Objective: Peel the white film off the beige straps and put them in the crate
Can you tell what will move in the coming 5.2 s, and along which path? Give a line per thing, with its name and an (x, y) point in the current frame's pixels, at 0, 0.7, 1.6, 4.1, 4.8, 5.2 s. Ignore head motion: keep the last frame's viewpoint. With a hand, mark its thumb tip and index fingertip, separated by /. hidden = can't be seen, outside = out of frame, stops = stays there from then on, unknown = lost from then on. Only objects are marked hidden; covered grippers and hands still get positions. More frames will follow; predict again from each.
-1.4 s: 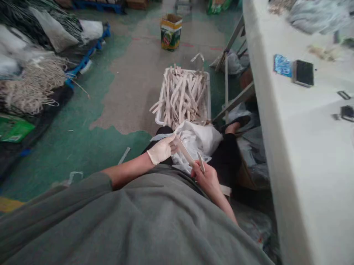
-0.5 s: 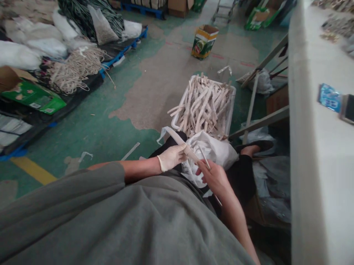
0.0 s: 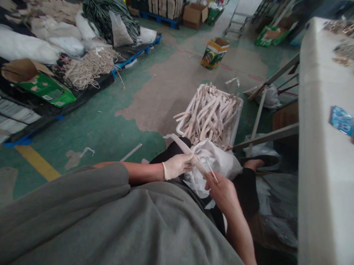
beige strap: (198, 164) (200, 167) (202, 169) (203, 179) hidden hidden
beige strap: (213, 174) (214, 176) (232, 200) hidden (255, 195) (247, 206)
white film sleeve: (180, 144) (183, 145) (191, 152) (203, 179) hidden hidden
white plastic bag: (215, 160) (215, 160) (215, 160) (215, 160) (217, 170) (215, 172)
left hand: (196, 154)/(196, 159) (199, 156)/(200, 160) (194, 156)/(202, 159) (201, 127)/(198, 132) (212, 139)/(208, 143) (211, 162)/(207, 155)
right hand: (203, 170)/(204, 183) (205, 173)/(206, 187) (223, 192)/(220, 180) unknown

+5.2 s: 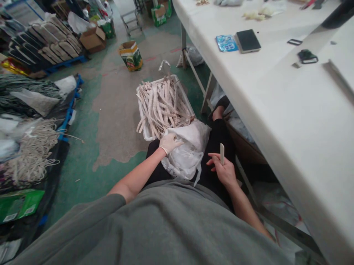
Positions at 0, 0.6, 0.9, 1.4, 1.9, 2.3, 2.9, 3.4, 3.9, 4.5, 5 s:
beige strap: (222, 155) (224, 150) (194, 153) (182, 159) (195, 129) (198, 121) (199, 135) (173, 152) (162, 162) (159, 161) (154, 163)
white film sleeve: hidden hidden hidden hidden hidden (189, 169) (112, 121) (141, 155) (140, 150) (141, 152) (140, 156)
white plastic bag: (187, 149) (186, 154) (184, 159) (181, 153) (182, 154) (180, 152) (181, 152) (183, 145) stops
left hand: (182, 143)/(177, 141) (160, 141)/(162, 142) (160, 155)/(165, 153) (160, 113)/(163, 115) (191, 161)/(196, 154) (194, 177)/(194, 173) (106, 118)/(109, 127) (145, 152)/(149, 154) (140, 145)/(144, 147) (142, 149)/(146, 151) (142, 157)/(152, 156)
right hand: (213, 155)/(208, 155) (210, 153)/(202, 154) (180, 163)/(175, 151) (172, 177)/(172, 178) (184, 139)/(180, 144) (187, 130)/(182, 134) (184, 146)/(182, 143) (162, 174)/(164, 155) (156, 172)/(160, 182) (152, 171)/(156, 181) (149, 167)/(151, 178)

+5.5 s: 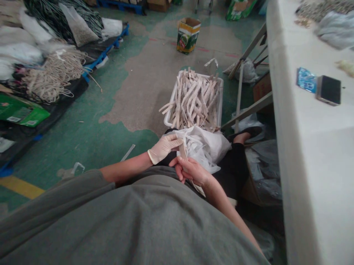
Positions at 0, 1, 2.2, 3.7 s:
beige strap: (184, 152) (176, 151) (184, 153) (167, 166)
white film sleeve: (178, 137) (167, 131) (173, 142) (167, 166)
left hand: (185, 140)/(183, 141) (170, 137)/(169, 140) (181, 146)/(180, 149) (155, 117)/(158, 115)
right hand: (178, 157)/(170, 167) (178, 155)/(173, 160) (188, 154)/(187, 161) (220, 179)/(214, 185)

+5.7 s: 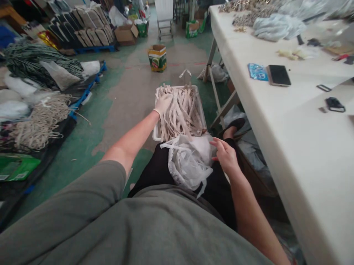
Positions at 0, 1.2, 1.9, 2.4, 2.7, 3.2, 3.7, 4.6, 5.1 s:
beige strap: hidden hidden hidden hidden hidden hidden (193, 159) (202, 173) (194, 171)
white film sleeve: hidden hidden hidden hidden hidden hidden hidden (188, 168) (182, 158)
left hand: (174, 102)/(175, 103) (171, 152)/(172, 145) (175, 146)/(175, 146) (186, 126)/(187, 123) (185, 148)/(182, 148) (188, 172)/(187, 173) (192, 173)/(187, 169) (198, 179)/(198, 175) (190, 161)/(188, 160)
right hand: (216, 141)/(213, 139) (211, 170)/(206, 167) (206, 164)/(204, 157) (182, 156)/(182, 159) (189, 150)/(184, 154) (191, 150)/(187, 153) (183, 159)/(183, 160) (196, 144)/(193, 141) (193, 160)/(191, 154)

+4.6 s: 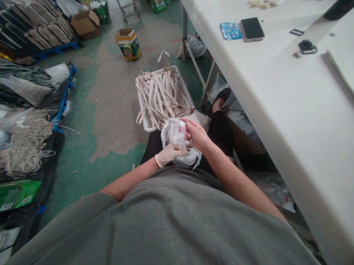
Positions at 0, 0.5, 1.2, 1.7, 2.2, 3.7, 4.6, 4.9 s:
beige strap: (194, 147) (187, 148) (176, 142) (175, 143) (154, 143) (150, 152) (161, 150) (168, 151)
white film sleeve: (180, 146) (172, 138) (150, 126) (156, 130) (130, 140) (80, 143) (144, 151) (142, 150)
left hand: (190, 153)/(191, 150) (179, 138)/(179, 139) (154, 120)/(156, 126) (164, 129)/(165, 133) (137, 138)/(140, 138) (133, 146)/(137, 143) (156, 144)/(162, 147) (156, 143)/(162, 145)
right hand: (183, 122)/(179, 121) (183, 138)/(181, 133) (185, 150)/(186, 157) (179, 147)/(181, 153) (161, 148)/(159, 141) (152, 153)/(159, 158) (163, 151)/(171, 154) (164, 150)/(173, 155)

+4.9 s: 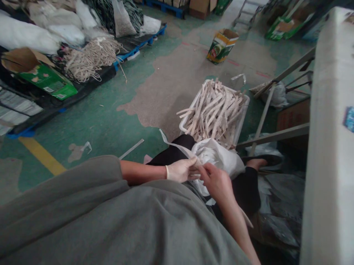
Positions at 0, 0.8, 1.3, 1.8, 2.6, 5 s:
beige strap: (201, 170) (206, 171) (206, 171) (185, 183) (272, 214) hidden
white film sleeve: (180, 148) (187, 147) (195, 162) (185, 183) (272, 214) hidden
left hand: (196, 154)/(200, 161) (190, 146)/(197, 151) (194, 149)/(203, 163) (201, 138)/(205, 139) (234, 215)/(220, 211) (194, 144)/(190, 135)
right hand: (201, 167)/(202, 177) (216, 191)/(212, 183) (222, 181)/(217, 179) (248, 201)/(236, 191) (331, 233)/(322, 225) unknown

